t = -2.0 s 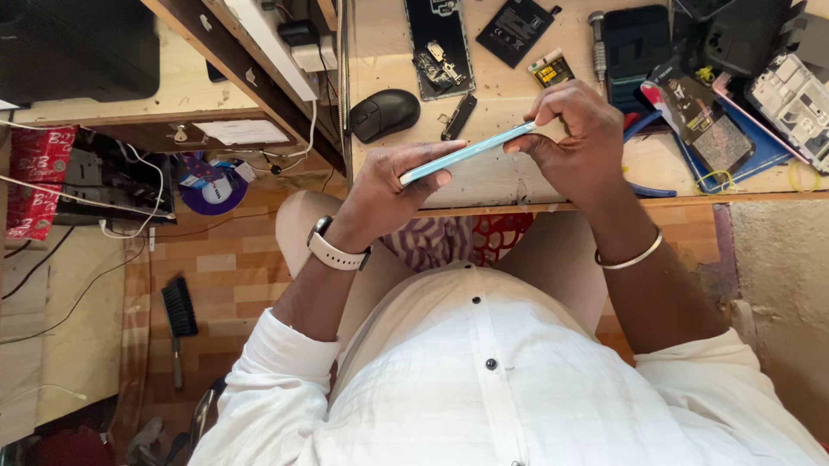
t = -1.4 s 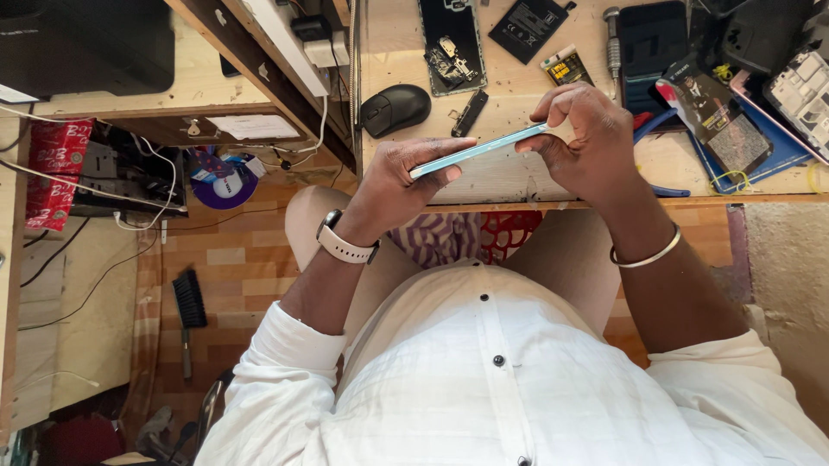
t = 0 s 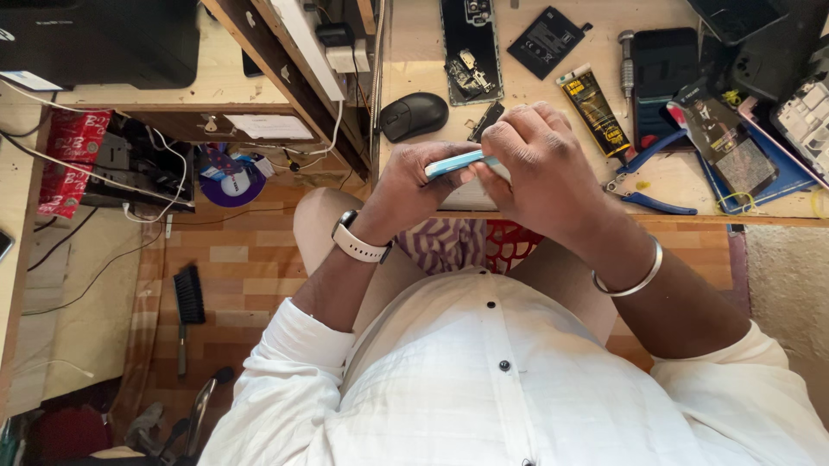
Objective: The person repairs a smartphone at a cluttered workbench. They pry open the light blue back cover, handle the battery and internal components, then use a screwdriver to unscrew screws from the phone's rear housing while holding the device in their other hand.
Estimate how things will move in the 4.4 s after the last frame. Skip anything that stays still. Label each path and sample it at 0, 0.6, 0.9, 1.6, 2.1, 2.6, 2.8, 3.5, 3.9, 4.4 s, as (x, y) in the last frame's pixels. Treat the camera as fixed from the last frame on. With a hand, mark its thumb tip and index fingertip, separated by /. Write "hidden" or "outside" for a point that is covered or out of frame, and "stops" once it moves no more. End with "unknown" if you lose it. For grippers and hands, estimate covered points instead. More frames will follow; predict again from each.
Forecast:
light blue smartphone: (487, 155) (499, 156) (508, 147) (378, 103) (392, 109) (385, 109) (385, 108) (390, 112) (393, 113) (398, 115)
small black phone component: (486, 120) (486, 120) (486, 120) (486, 120) (483, 96) (472, 65) (472, 65) (472, 65) (472, 65) (463, 57)
left hand: (476, 178)/(484, 150) (454, 182)/(460, 172) (455, 187)/(452, 174) (350, 139)/(361, 118) (371, 142)/(380, 126) (368, 136)/(377, 124) (367, 137)/(375, 124) (374, 137)/(382, 123) (380, 138)/(386, 126) (386, 142)/(390, 125)
right hand: (480, 169)/(488, 151) (444, 175)/(461, 163) (440, 196)/(434, 174) (516, 125)/(492, 111) (498, 101)/(502, 92) (522, 134)/(530, 81) (523, 143)/(510, 94) (523, 128)/(514, 124) (481, 58)/(468, 54) (460, 60)/(456, 44)

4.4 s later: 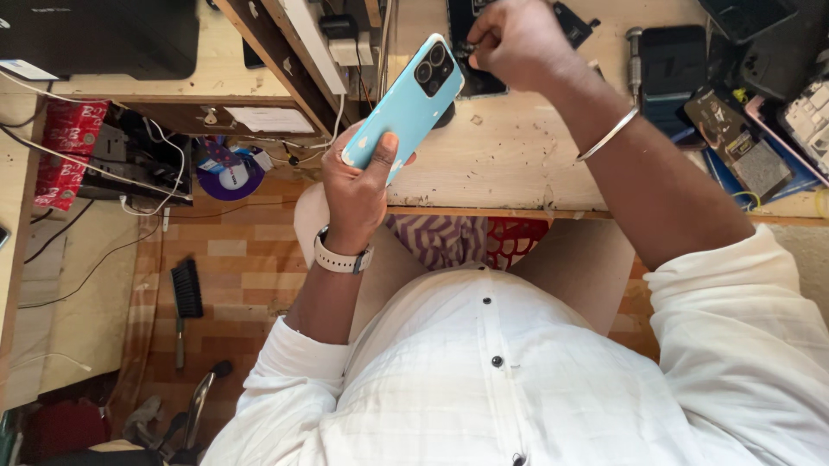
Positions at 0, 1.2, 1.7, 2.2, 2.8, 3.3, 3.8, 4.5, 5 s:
small black phone component: (469, 52) (529, 104) (493, 108) (469, 72) (485, 43) stops
black disassembled phone frame: (469, 41) (469, 41) (469, 41) (469, 41) (469, 41) (469, 41) (469, 41) (469, 41) (474, 20)
right hand: (465, 55)/(461, 38) (533, 122)/(537, 101) (497, 121)/(503, 104) (459, 83)/(482, 68) (456, 111)/(454, 97) (464, 93)/(470, 93) (473, 113)/(467, 102) (473, 64)/(480, 44) (464, 76)/(498, 25)

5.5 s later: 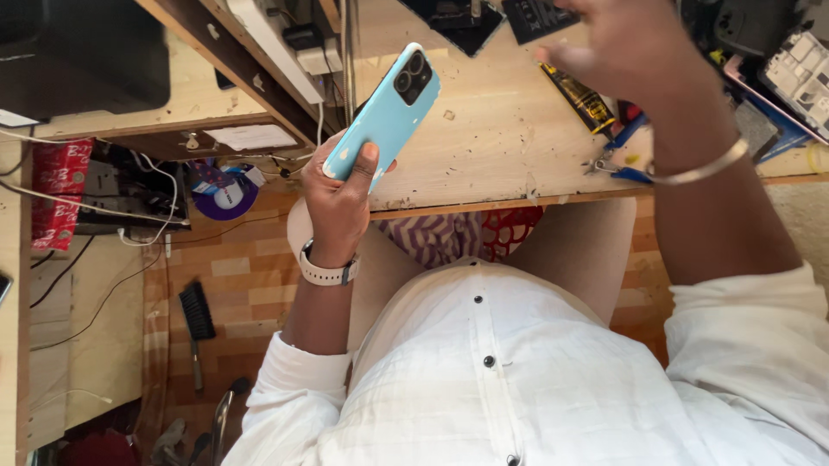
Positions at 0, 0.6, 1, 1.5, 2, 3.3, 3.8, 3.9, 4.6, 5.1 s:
light blue smartphone: (382, 116) (467, 106) (470, 107) (457, 100) (462, 105) (496, 142) stops
silver precision screwdriver: (603, 27) (599, 16) (602, 16) (598, 54) (632, 33) (575, 113) stops
black and yellow glue tube: (580, 100) (580, 100) (580, 100) (580, 100) (607, 25) (616, 39) (616, 39) (616, 39) (605, 81) (627, 30)
left hand: (373, 146)/(376, 131) (459, 141)/(459, 124) (464, 138)/(464, 121) (451, 130)/(456, 118) (452, 129)/(455, 118) (438, 85)/(411, 82) unknown
right hand: (537, 57)/(557, 3) (578, 30)/(617, 22) (580, 36)/(602, 22) (569, 101)/(606, 59) (593, 54)/(640, 32) (589, 105)/(604, 96) (607, 96)/(641, 67) (606, 98)/(637, 70) (674, 98)/(654, 100) (675, 121)/(675, 111)

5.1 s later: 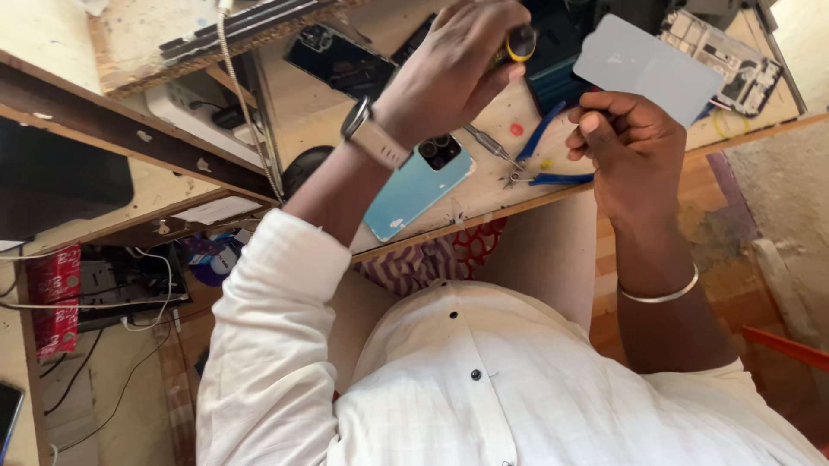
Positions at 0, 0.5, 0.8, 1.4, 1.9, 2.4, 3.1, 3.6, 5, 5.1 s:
black and yellow glue tube: (516, 47) (353, 252) (324, 286) (324, 284) (324, 280) (353, 242) (390, 203) (406, 198) (389, 165) (374, 156)
small black glue cap: hidden (423, 204) (383, 240) (382, 237) (382, 233) (406, 199) (443, 180) hidden hidden hidden
left hand: (512, 75)/(519, 28) (402, 250)/(361, 204) (374, 282)/(325, 245) (376, 280)/(327, 241) (376, 275)/(328, 237) (385, 246)/(359, 204) (413, 218)/(396, 177) (423, 213)/(409, 171) (428, 177)/(413, 137) (419, 165)/(399, 128)
right hand: (590, 116)/(589, 105) (420, 222)/(408, 191) (381, 252)/(363, 232) (378, 249)/(362, 237) (379, 245)/(360, 232) (406, 213)/(392, 197) (431, 186)/(428, 175) (438, 185)/(449, 170) (512, 55)/(482, 89) (531, 37)/(509, 38)

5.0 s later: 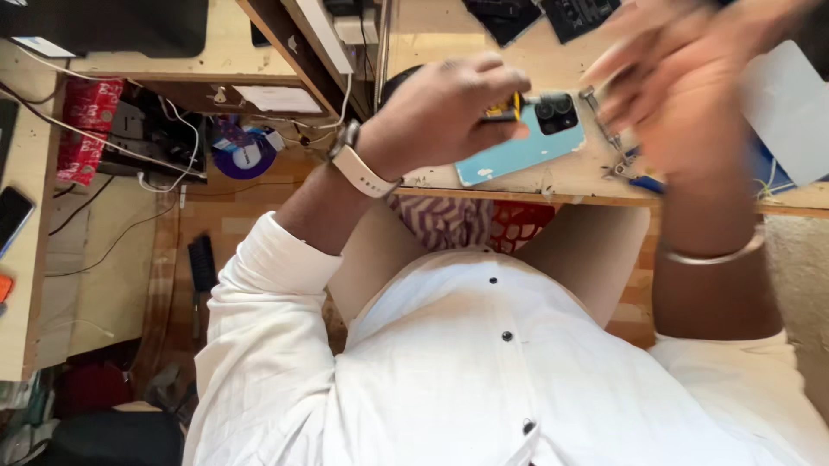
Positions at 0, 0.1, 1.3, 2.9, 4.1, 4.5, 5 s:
light blue smartphone: (521, 142) (521, 142) (521, 142) (521, 142) (534, 112) (527, 102) (548, 102)
black and yellow glue tube: (503, 110) (494, 93) (512, 134) hidden outside stops
left hand: (525, 138)/(527, 92) (523, 122)/(520, 77) (520, 157)/(522, 111) (445, 10)/outside (505, 142)/(523, 69) (508, 138)/(512, 53) (532, 113)/(519, 80)
right hand: (656, 46)/(605, 71) (704, 31)/(673, 25) (543, 115)/(544, 145) (580, 180)/(593, 169) (544, 111)/(585, 98) (537, 107)/(585, 103) (565, 96)/(612, 86)

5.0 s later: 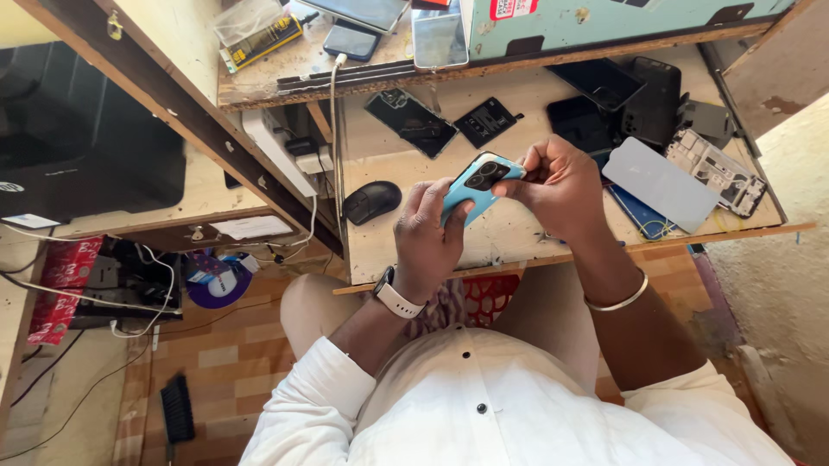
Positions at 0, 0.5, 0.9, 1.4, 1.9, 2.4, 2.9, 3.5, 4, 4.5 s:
light blue smartphone: (477, 192) (476, 186) (473, 196) (450, 203) (438, 216) (430, 219) (430, 220) (449, 187) (438, 177) (430, 176)
left hand: (470, 201)/(453, 179) (472, 188)/(462, 172) (456, 191)/(468, 183) (456, 214)/(447, 197) (447, 216)/(441, 201) (440, 213)/(437, 198) (445, 217)/(438, 198) (435, 197)/(444, 188) (437, 204)/(436, 184) (430, 204)/(427, 185)
right hand: (494, 184)/(527, 171) (484, 166)/(510, 158) (485, 193)/(501, 164) (464, 205)/(476, 194) (452, 217)/(464, 207) (455, 218)/(464, 212) (461, 229)/(469, 225) (468, 234)/(452, 221) (487, 207)/(472, 203) (473, 214)/(461, 212)

